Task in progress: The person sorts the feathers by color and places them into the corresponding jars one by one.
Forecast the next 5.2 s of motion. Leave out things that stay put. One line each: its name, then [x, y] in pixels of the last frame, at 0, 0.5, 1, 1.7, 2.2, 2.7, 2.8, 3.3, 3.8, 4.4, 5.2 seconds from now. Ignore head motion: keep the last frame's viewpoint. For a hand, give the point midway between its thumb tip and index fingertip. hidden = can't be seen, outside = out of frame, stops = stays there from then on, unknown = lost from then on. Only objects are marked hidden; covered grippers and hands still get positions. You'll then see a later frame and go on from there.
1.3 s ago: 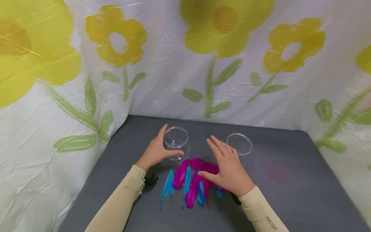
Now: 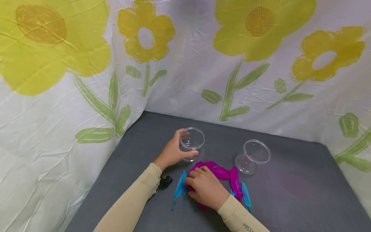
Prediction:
magenta feather: [191, 177] [192, 176] [192, 175] [209, 163] [207, 139] [193, 139] [191, 139] [191, 140] [191, 144] stops
right hand: [185, 189] [185, 189] [185, 188] [198, 164] [202, 144] [188, 143] [187, 143] [186, 143] [187, 144] [189, 142] [189, 141]

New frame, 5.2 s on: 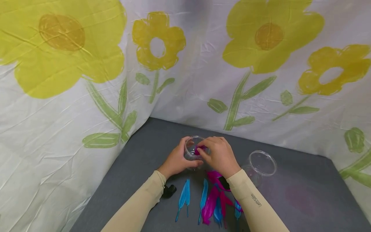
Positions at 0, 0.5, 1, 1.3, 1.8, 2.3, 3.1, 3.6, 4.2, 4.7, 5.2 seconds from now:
magenta feather: [214, 177] [214, 177] [214, 177] [214, 177] [214, 177] [213, 176] [217, 163] [220, 156] [220, 141] [197, 133] [186, 134]
right hand: [195, 148] [197, 146] [206, 149] [211, 158] [207, 165] [204, 169] [202, 168] [209, 156] [207, 138] [185, 131] [174, 134]

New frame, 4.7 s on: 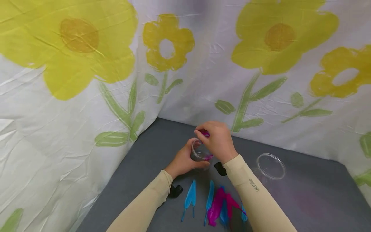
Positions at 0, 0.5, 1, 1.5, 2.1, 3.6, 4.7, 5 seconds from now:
magenta feather: [205, 133] [194, 135] [200, 140] [200, 152] stops
magenta feather: [216, 208] [216, 208] [216, 208] [216, 208] [216, 208] [218, 199] [221, 195] [230, 188]
right hand: [193, 132] [181, 134] [188, 139] [192, 141] [208, 159] [207, 221] [208, 216] [212, 204]

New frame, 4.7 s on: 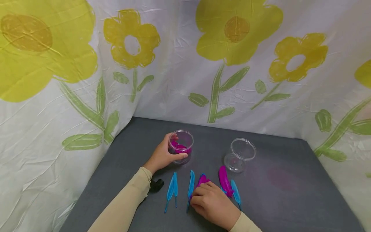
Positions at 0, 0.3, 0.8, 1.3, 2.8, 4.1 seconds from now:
magenta feather: [201, 184] [208, 176] [201, 164] [192, 145] [179, 143] [181, 148]
right hand: [188, 205] [191, 193] [193, 165] [185, 146] [171, 143] [192, 152]

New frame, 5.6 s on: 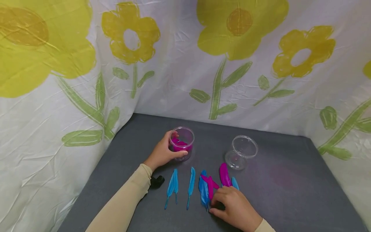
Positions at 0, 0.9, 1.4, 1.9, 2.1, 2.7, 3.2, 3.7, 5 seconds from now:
slim magenta feather: [210, 189] [207, 188] [202, 191] [203, 194] [206, 193] [203, 182] [198, 162] [187, 146] [181, 145]
dark blue feather: [203, 191] [203, 191] [200, 193] [198, 197] stops
right hand: [207, 208] [209, 207] [211, 205] [212, 201] [212, 199] [213, 189] [209, 171] [200, 154] [185, 143]

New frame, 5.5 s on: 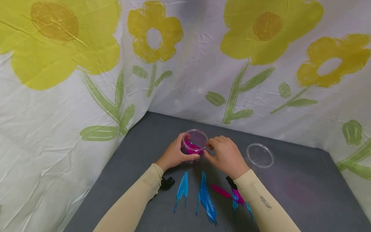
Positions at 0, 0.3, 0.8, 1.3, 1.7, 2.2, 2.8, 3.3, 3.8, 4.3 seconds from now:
slim magenta feather: [221, 191] [221, 191] [221, 191] [224, 191] [223, 191] [222, 191] [221, 192] [219, 188] [217, 183] [216, 168]
right hand: [203, 150] [210, 159] [228, 181] [234, 196] [230, 197] [229, 196] [230, 196] [228, 193] [226, 188] [225, 174]

